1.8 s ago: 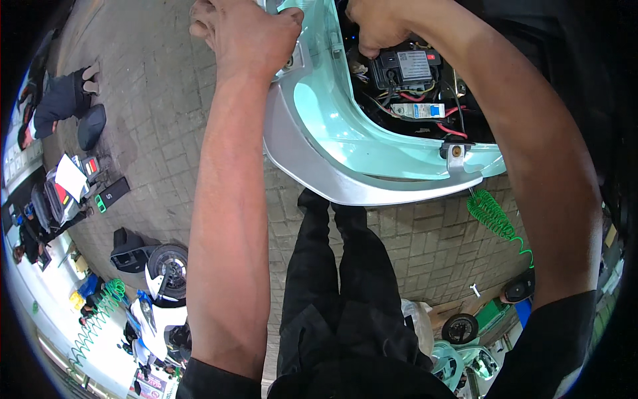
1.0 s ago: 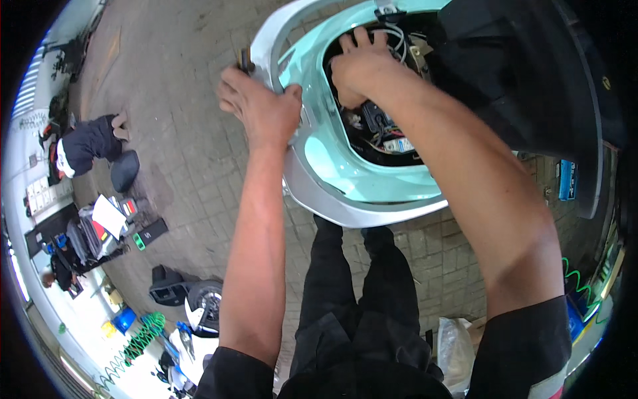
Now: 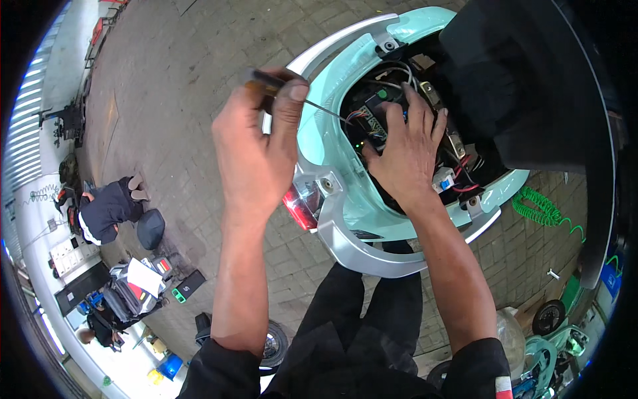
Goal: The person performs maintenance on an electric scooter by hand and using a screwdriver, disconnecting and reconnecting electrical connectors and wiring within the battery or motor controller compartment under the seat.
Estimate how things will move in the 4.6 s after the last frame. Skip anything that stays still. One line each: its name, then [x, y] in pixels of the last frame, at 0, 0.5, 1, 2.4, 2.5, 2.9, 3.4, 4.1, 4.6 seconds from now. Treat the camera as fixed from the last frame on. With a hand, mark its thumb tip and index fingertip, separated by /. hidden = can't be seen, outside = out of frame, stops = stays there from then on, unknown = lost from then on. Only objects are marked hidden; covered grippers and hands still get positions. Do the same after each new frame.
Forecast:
screwdriver with black and yellow handle: [297, 97] [319, 102] [309, 96] [321, 98] [322, 99] [328, 99] stops
left hand: [299, 81]/[287, 84] [327, 96]/[318, 92] [303, 83]/[300, 79] [324, 86]/[296, 76] [324, 84]/[294, 76] [327, 87]/[309, 56] [321, 86]/[300, 45] unknown

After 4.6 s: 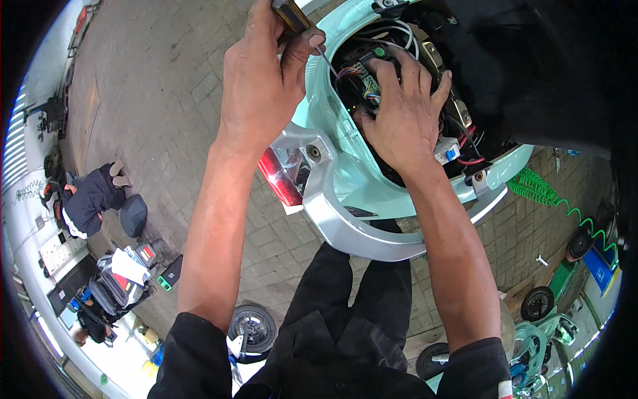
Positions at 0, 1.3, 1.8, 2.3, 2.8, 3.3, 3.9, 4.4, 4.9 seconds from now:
screwdriver with black and yellow handle: [319, 48] [331, 46] [325, 55] [324, 58] [324, 57] [326, 57] [334, 60] [330, 60] [274, 58]
left hand: [313, 32]/outside [325, 27]/outside [320, 41]/outside [317, 46]/outside [318, 44]/outside [320, 45]/outside [337, 49]/[322, 13] [336, 47]/[317, 9] [264, 34]/[220, 8]

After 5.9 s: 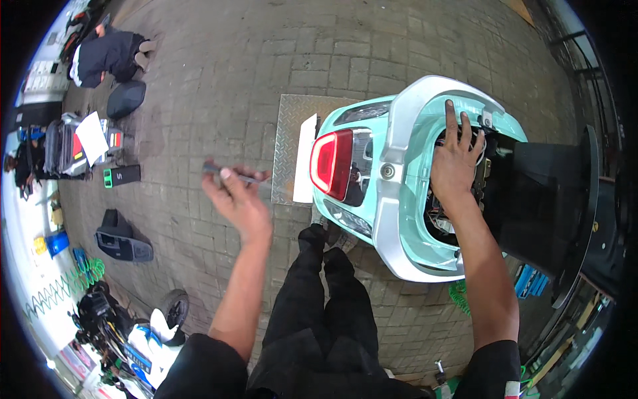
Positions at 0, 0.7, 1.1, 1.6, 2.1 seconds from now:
screwdriver with black and yellow handle: [247, 180] [271, 244] [298, 246] [291, 246] [296, 253]
left hand: [223, 170]/[211, 158] [247, 231]/[233, 220] [277, 228]/[267, 217] [274, 233]/[265, 226] [281, 242]/[271, 236]
right hand: [439, 155]/[440, 155] [438, 150]/[441, 146] [438, 147]/[440, 137] [445, 139]/[462, 110] [452, 141]/[456, 109]

